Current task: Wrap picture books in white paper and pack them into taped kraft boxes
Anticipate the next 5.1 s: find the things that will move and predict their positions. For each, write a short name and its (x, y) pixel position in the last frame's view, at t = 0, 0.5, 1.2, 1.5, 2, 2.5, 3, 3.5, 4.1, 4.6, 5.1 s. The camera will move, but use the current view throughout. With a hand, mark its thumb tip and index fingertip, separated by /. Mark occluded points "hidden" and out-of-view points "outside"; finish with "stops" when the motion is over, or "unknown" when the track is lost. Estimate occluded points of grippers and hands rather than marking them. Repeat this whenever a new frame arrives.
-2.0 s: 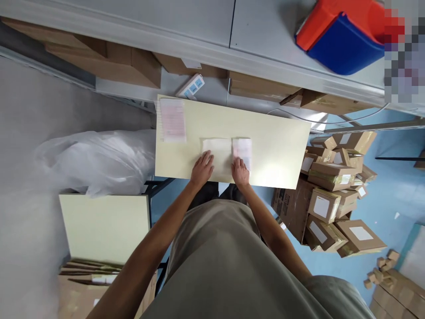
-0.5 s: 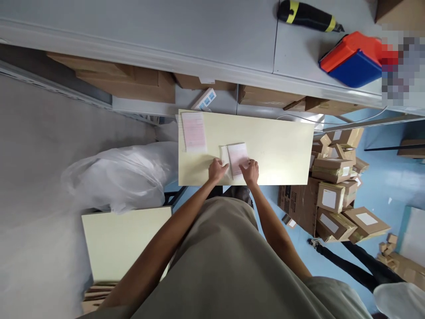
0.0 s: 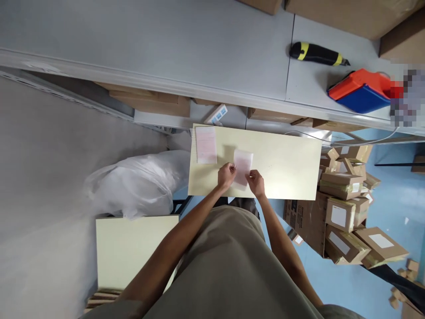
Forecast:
narrow pink picture book in white wrapping: (242, 167) (226, 143) (233, 146) stops
small kraft box with white label: hidden hidden hidden outside outside outside outside outside outside (276, 243) (288, 197)
left hand: (235, 168)/(235, 168) (219, 147)/(222, 144) (221, 178)/(225, 170) (198, 225)/(200, 220) outside/(184, 315) outside outside outside outside (246, 253)/(235, 234) (255, 195)/(252, 180)
right hand: (245, 173)/(248, 174) (232, 149)/(233, 148) (233, 175)/(231, 168) (229, 201)/(224, 197) (197, 282)/(194, 274) outside outside outside outside/(234, 300) (305, 240)/(299, 227) (308, 205)/(305, 198)

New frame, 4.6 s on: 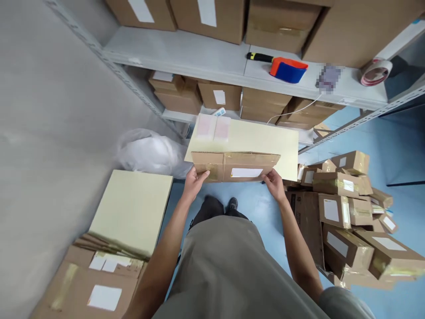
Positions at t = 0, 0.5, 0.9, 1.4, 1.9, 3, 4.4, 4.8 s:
small kraft box with white label: (234, 167) (251, 145) (255, 140) (258, 135) (261, 133) (260, 133) (258, 128) (258, 128)
orange and blue tape dispenser: (288, 70) (288, 70) (288, 70) (288, 70) (288, 70) (288, 70) (284, 68) (277, 89)
left hand: (209, 170)/(206, 164) (227, 145)/(228, 137) (238, 139)/(243, 134) (243, 131)/(240, 133) (247, 130)/(240, 126) (245, 133)/(246, 133) (285, 59)/(287, 62) (269, 94)/(270, 95)
right hand: (262, 174)/(262, 172) (271, 156)/(271, 155) (269, 148)/(266, 148) (275, 135)/(270, 136) (279, 136)/(276, 136) (276, 134)/(273, 135) (281, 64)/(285, 56) (277, 90)/(277, 92)

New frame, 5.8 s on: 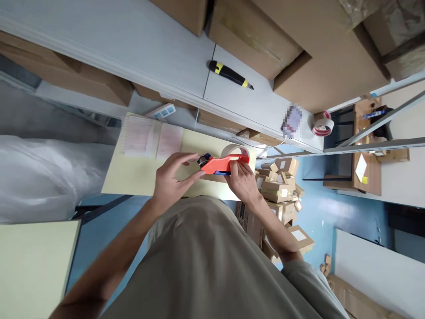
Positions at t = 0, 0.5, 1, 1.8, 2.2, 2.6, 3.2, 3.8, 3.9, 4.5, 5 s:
small kraft box with white label: (214, 177) (214, 177) (214, 177) (210, 168) (213, 170) (219, 173) (229, 176) (222, 174) stops
orange and blue tape dispenser: (224, 164) (222, 171) (240, 184) (238, 174) (236, 177) (249, 179) (241, 182) (263, 185) (260, 185) (251, 180) (244, 176)
left hand: (204, 170)/(202, 158) (205, 171)/(207, 163) (192, 165)/(191, 168) (202, 163)/(200, 164) (203, 174)/(205, 158) (209, 176)/(214, 164) (224, 189)/(232, 165) (219, 186)/(224, 165) (218, 187)/(222, 167) (216, 189)/(222, 168) (224, 185)/(223, 167)
right hand: (224, 170)/(225, 166) (219, 181)/(223, 169) (231, 184)/(244, 188) (224, 172)/(245, 180) (223, 176)/(243, 183) (238, 180)/(255, 185) (238, 181)/(245, 184) (262, 184)/(270, 190) (258, 184)/(265, 188) unknown

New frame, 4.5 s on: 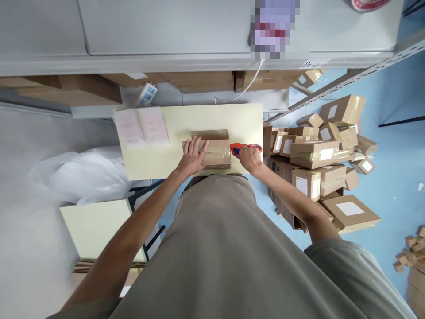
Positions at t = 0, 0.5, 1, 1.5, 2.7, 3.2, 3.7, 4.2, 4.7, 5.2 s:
small kraft box with white label: (210, 151) (207, 152) (194, 159) (171, 174) (198, 136) (202, 143) (199, 141) (202, 147) (208, 149) (207, 146)
orange and blue tape dispenser: (248, 149) (238, 146) (233, 127) (174, 16) (177, 12) stops
left hand: (208, 166)/(207, 141) (212, 161)/(207, 141) (202, 146)/(208, 136) (154, 82)/(155, 47) (187, 160)/(187, 152) (183, 146)/(179, 133) (182, 150)/(173, 142) (191, 152)/(194, 144) (185, 158)/(186, 145) (167, 154)/(169, 143)

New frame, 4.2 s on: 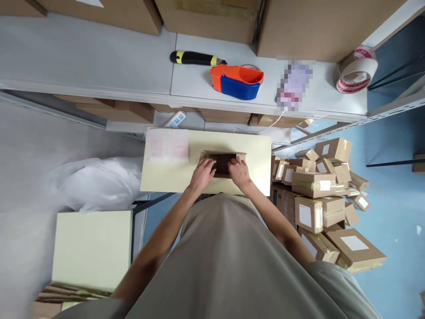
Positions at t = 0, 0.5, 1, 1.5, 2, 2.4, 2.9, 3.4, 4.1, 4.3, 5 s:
narrow pink picture book in white wrapping: (179, 144) (179, 144) (179, 144) (178, 145) (182, 145) (177, 143) (157, 143) (154, 144) (207, 150) (227, 155) (233, 167)
wide pink picture book in white wrapping: (158, 144) (158, 144) (158, 144) (155, 144) (156, 141) (153, 144) (149, 146) (148, 144) (197, 152) (221, 159) (231, 170)
small kraft box with white label: (222, 165) (225, 168) (225, 165) (232, 169) (232, 169) (232, 169) (232, 169) (232, 169) (232, 169) (232, 169) (225, 166)
left hand: (213, 169)/(217, 162) (205, 174)/(208, 162) (193, 167)/(196, 159) (151, 151)/(148, 148) (165, 149)/(164, 147) (169, 148)/(171, 149) (146, 148)/(151, 148) (149, 149)/(147, 143) (192, 157)/(195, 152) (214, 159)/(217, 155) (223, 168)/(228, 166)
right hand: (232, 167)/(227, 166) (253, 169)/(245, 164) (235, 165)/(233, 161) (177, 153)/(183, 150) (182, 151)/(186, 152) (177, 149)/(180, 148) (162, 148)/(163, 149) (152, 149)/(156, 148) (210, 163)/(213, 155) (235, 165)/(238, 156) (253, 162)/(252, 157)

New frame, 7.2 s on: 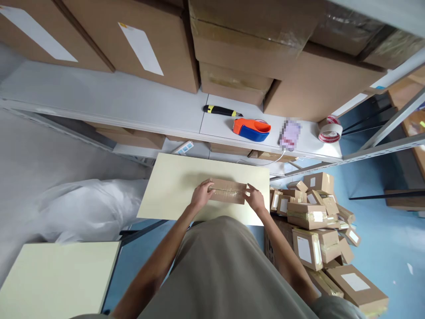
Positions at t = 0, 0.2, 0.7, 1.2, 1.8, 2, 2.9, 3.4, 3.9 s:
small kraft box with white label: (227, 191) (227, 190) (215, 196) stops
orange and blue tape dispenser: (252, 129) (252, 129) (248, 132) (242, 165) (219, 186) (217, 192) (202, 198) (211, 197) (204, 190)
left hand: (214, 190)/(216, 183) (221, 177)/(224, 168) (220, 160)/(221, 150) (201, 176)/(202, 161) (199, 178)/(201, 180) (200, 185)/(203, 187) (181, 193)/(184, 196) (198, 191)/(200, 194) (185, 189)/(186, 191)
right hand: (244, 190)/(242, 187) (251, 159)/(253, 149) (248, 142)/(250, 136) (246, 172)/(241, 166) (220, 193)/(230, 181) (219, 199)/(229, 193) (210, 211)/(216, 192) (215, 207)/(221, 195) (214, 199)/(216, 191)

